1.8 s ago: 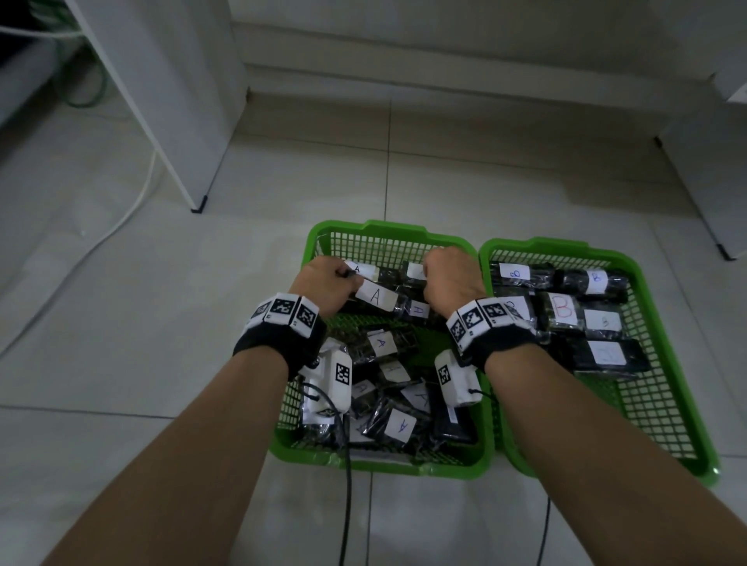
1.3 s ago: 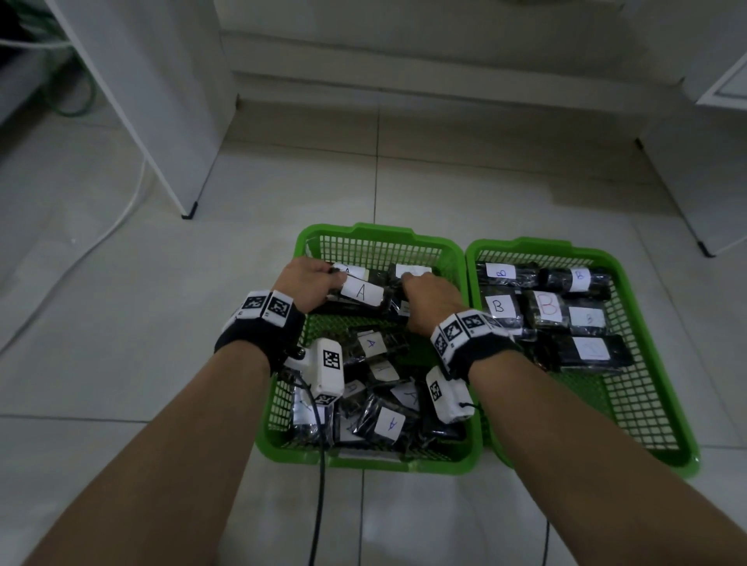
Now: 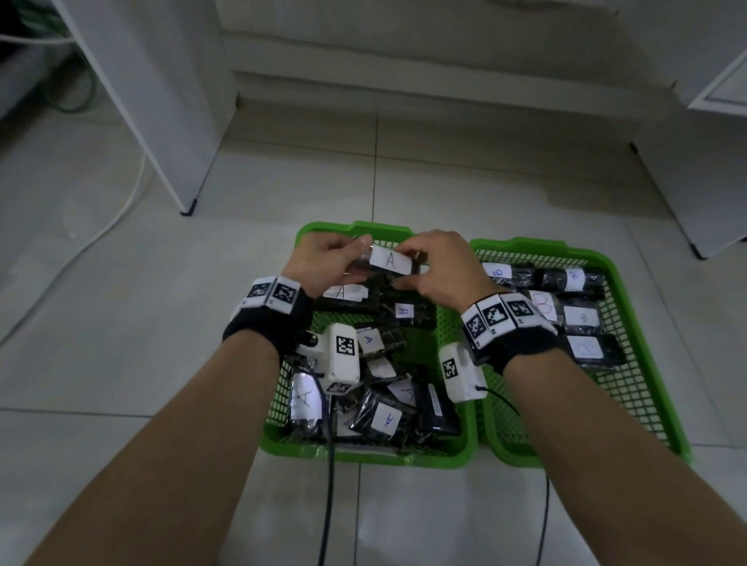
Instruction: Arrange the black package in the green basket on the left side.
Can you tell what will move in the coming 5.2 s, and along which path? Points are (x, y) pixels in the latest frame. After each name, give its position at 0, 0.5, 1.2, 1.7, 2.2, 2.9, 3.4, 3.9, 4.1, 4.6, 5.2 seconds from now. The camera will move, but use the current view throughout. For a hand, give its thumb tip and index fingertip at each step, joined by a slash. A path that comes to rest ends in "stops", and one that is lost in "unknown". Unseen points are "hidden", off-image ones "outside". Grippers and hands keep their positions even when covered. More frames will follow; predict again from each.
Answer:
black package with thin A label: (390, 260) (403, 297) (405, 301) stops
slim black package with blue A label: (371, 340) (371, 340) (371, 340) (353, 325) (353, 317) (372, 373) (372, 373) (372, 373) (372, 373) (359, 356) (346, 339)
small black package with A label: hidden hidden hidden hidden (417, 375) (449, 302) (446, 309) (413, 368) stops
small shiny black package labelled A: hidden hidden hidden hidden hidden hidden hidden (344, 335) (341, 331) (349, 378) (349, 378)
left hand: (370, 239)/(366, 254) (348, 299)/(350, 286) (360, 311)/(363, 307) (347, 327)/(343, 322) (354, 317)/(349, 308) (366, 340)/(375, 323) (362, 351)/(361, 344) (340, 312)/(332, 312) (339, 306)/(330, 308) (348, 353)/(334, 349) (289, 260)/(276, 266)
right hand: (397, 287)/(397, 258) (428, 294)/(419, 284) (394, 337)/(399, 318) (389, 352)/(406, 350) (411, 344)/(418, 343) (438, 304)/(433, 278) (437, 304)/(428, 282) (424, 322)/(420, 324) (394, 337)/(391, 333) (403, 334)/(412, 328) (362, 362)/(366, 337)

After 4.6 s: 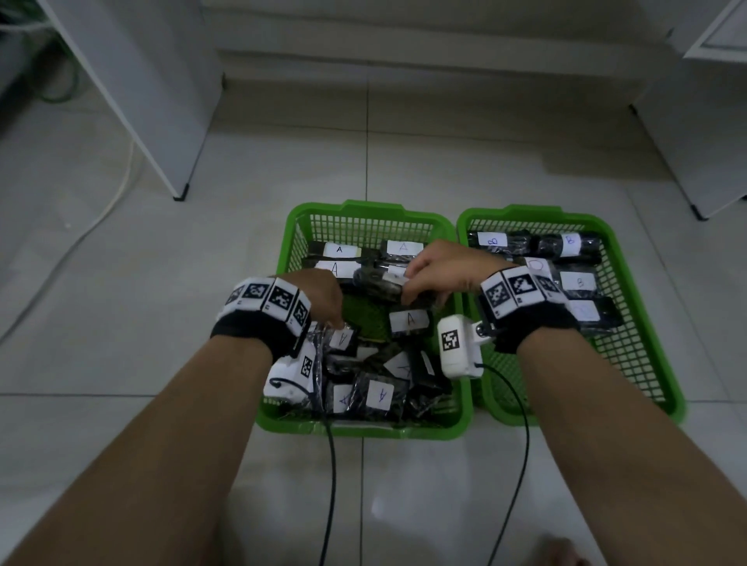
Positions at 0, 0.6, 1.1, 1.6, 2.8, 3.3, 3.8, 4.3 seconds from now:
slim black package with blue A label: (355, 326) (342, 311) (315, 315) (331, 299) hidden (341, 296) stops
wide black package with A label: hidden hidden hidden hidden (360, 268) (369, 249) (364, 252) (362, 252)
left hand: (346, 326)/(332, 324) (283, 236)/(270, 243) (276, 256)/(271, 250) (290, 237)/(287, 230) (352, 231)/(356, 251) (351, 236)/(360, 226) (344, 244)/(349, 235) (343, 247)/(347, 236)
right hand: (399, 304)/(408, 299) (361, 334)/(363, 310) (338, 316)/(341, 309) (361, 306)/(358, 311) (383, 269)/(393, 256) (426, 303)/(414, 294) (411, 325)/(407, 298) (415, 319)/(408, 303)

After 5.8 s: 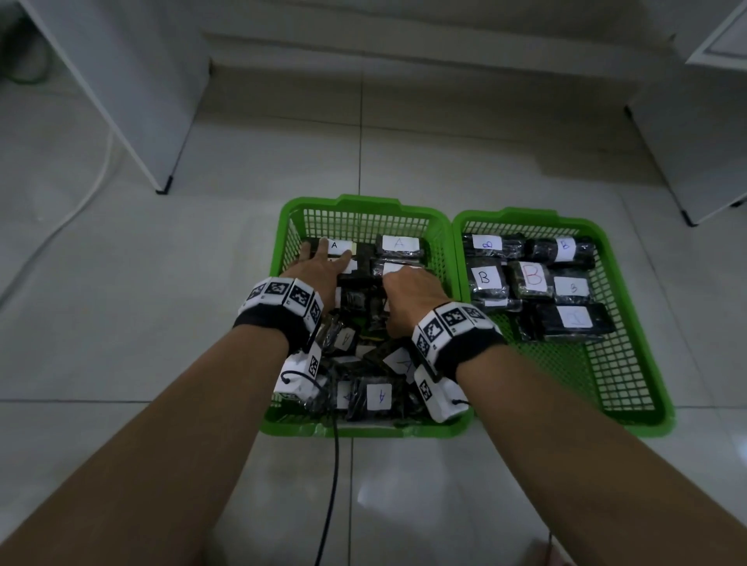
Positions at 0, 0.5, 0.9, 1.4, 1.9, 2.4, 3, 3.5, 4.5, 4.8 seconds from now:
small shiny black package labelled A: (342, 338) (342, 338) (342, 338) (342, 338) (360, 275) (400, 246) (405, 240) (364, 247) stops
short black package with A label: hidden hidden hidden (315, 271) (301, 218) (331, 239) (332, 241) (329, 240) (323, 241) (323, 241)
left hand: (327, 302)/(346, 250) (332, 301)/(345, 248) (355, 266)/(350, 238) (319, 254)/(325, 241) (281, 231)/(300, 193) (324, 242)/(329, 219) (313, 247)/(328, 241) (310, 257)/(328, 256) (318, 281)/(327, 287) (304, 276)/(319, 286)
right hand: (392, 318)/(391, 297) (390, 299)/(403, 283) (350, 260)/(391, 282) (360, 318)/(345, 296) (364, 286)/(362, 259) (413, 246)/(406, 229) (405, 243)/(401, 216) (369, 245)/(380, 237) (336, 302)/(358, 315) (320, 325)/(345, 324)

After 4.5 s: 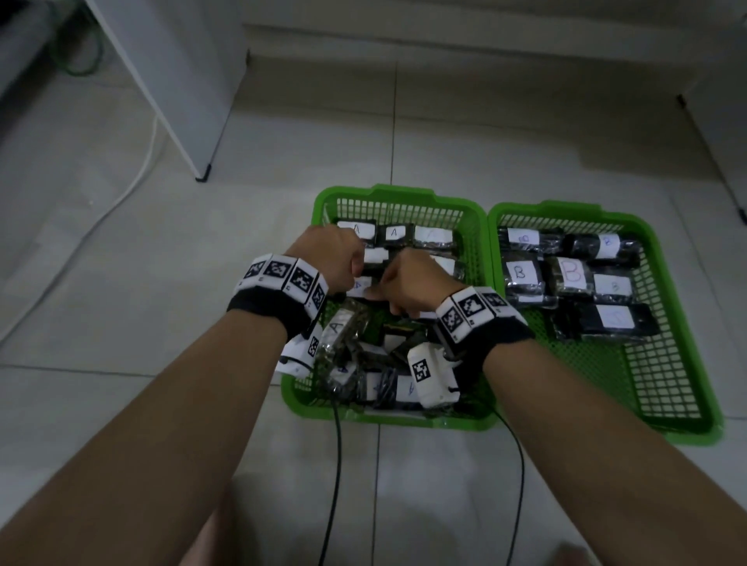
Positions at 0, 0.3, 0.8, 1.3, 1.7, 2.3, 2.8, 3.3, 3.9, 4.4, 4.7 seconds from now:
olive-black shiny package labelled A: (338, 326) (338, 326) (389, 238) (462, 213) (428, 288) (426, 279) stops
large black package with A label: hidden hidden hidden hidden hidden hidden hidden (428, 327) (405, 287) (391, 241) (356, 248)
black package with bold blue A label: hidden hidden hidden hidden hidden hidden hidden (464, 302) (458, 272) (437, 261) (419, 272)
left hand: (350, 271)/(359, 278) (337, 266)/(352, 276) (376, 250)/(380, 228) (408, 227)/(404, 199) (371, 297)/(382, 235) (373, 280)/(388, 235) (425, 352)/(411, 352) (409, 314)/(408, 309) (386, 284)/(384, 281) (384, 242)/(395, 219) (347, 253)/(354, 229)
right hand: (367, 292)/(389, 306) (351, 315)/(376, 315) (416, 253)/(424, 246) (454, 245)/(465, 210) (442, 301)/(446, 281) (431, 299)/(429, 268) (431, 355)/(448, 333) (464, 291)/(457, 288) (461, 285)/(464, 265) (448, 276)/(469, 251) (410, 307)/(431, 261)

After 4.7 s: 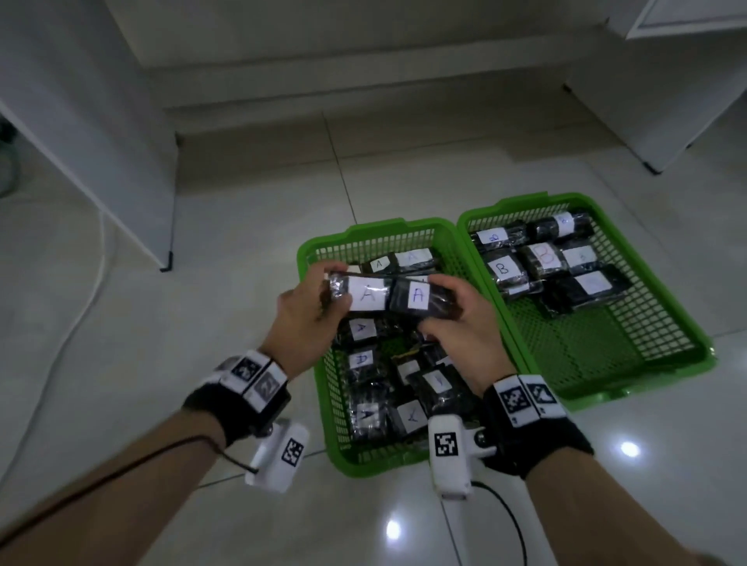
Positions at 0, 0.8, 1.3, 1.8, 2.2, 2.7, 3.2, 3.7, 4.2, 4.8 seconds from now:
large black package with A label: (362, 293) (359, 286) (361, 284) (360, 281) (367, 293) (375, 284) (348, 267) stops
black package with bold blue A label: (420, 296) (433, 265) (415, 256) stops
small black package with small A label: (438, 383) (438, 383) (438, 383) (438, 383) (438, 383) (438, 383) (435, 377) (438, 354) (427, 320) (433, 280)
left hand: (350, 299)/(350, 275) (364, 309)/(338, 273) (364, 308)/(337, 276) (363, 303)/(335, 276) (371, 312)/(346, 273) (367, 305)/(371, 263) (344, 293)/(335, 266) (406, 318)/(402, 312) (422, 315)/(412, 302) (368, 385)/(366, 350)
right hand: (422, 331)/(427, 282) (435, 276)/(430, 247) (431, 267)/(423, 252) (431, 268)/(416, 248) (370, 324)/(363, 274) (387, 322)/(384, 270) (450, 407)/(419, 360) (440, 378)/(431, 336) (404, 342)/(423, 312) (441, 301)/(429, 270)

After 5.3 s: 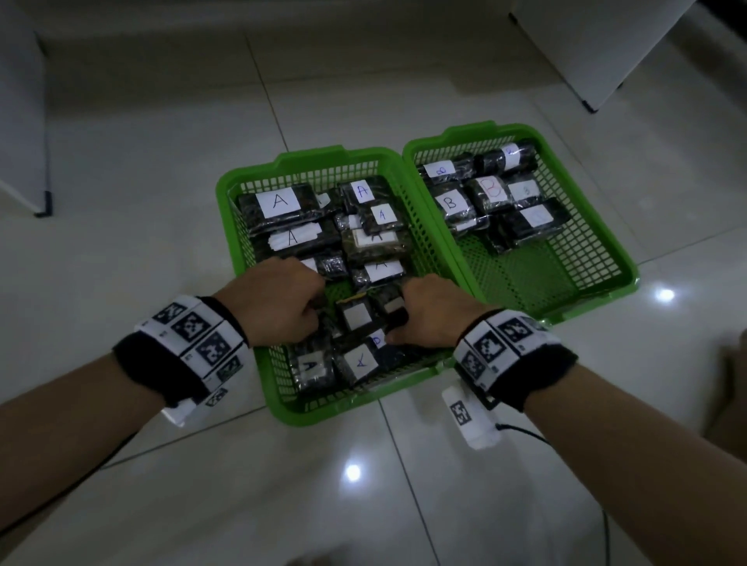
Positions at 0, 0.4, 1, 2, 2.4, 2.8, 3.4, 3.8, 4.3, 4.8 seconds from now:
large black package with A label: (278, 204) (278, 204) (278, 204) (278, 204) (278, 204) (278, 204) (278, 204) (282, 202) (287, 199) (293, 196)
small black package with small A label: (383, 216) (383, 216) (383, 216) (380, 212) (378, 214) (382, 215) (422, 224) (399, 277) (398, 269) (416, 236)
long black package with red A label: (403, 344) (411, 332) (406, 266) (306, 216) (316, 183) (317, 173) (380, 211) (374, 215) stops
left hand: (308, 315)/(294, 313) (324, 335)/(323, 329) (347, 274)/(353, 239) (302, 253)/(298, 209) (319, 215)/(304, 178) (319, 205)/(305, 170) (371, 227)/(371, 215) (348, 218)/(365, 199) (355, 241)/(375, 208) (318, 215)/(323, 195)
right hand: (385, 344)/(407, 323) (382, 320)/(395, 314) (417, 257)/(405, 264) (399, 234)/(378, 190) (390, 238)/(377, 209) (387, 239)/(377, 193) (412, 257)/(417, 219) (398, 304)/(398, 273) (385, 292)/(398, 270) (403, 271)/(414, 235)

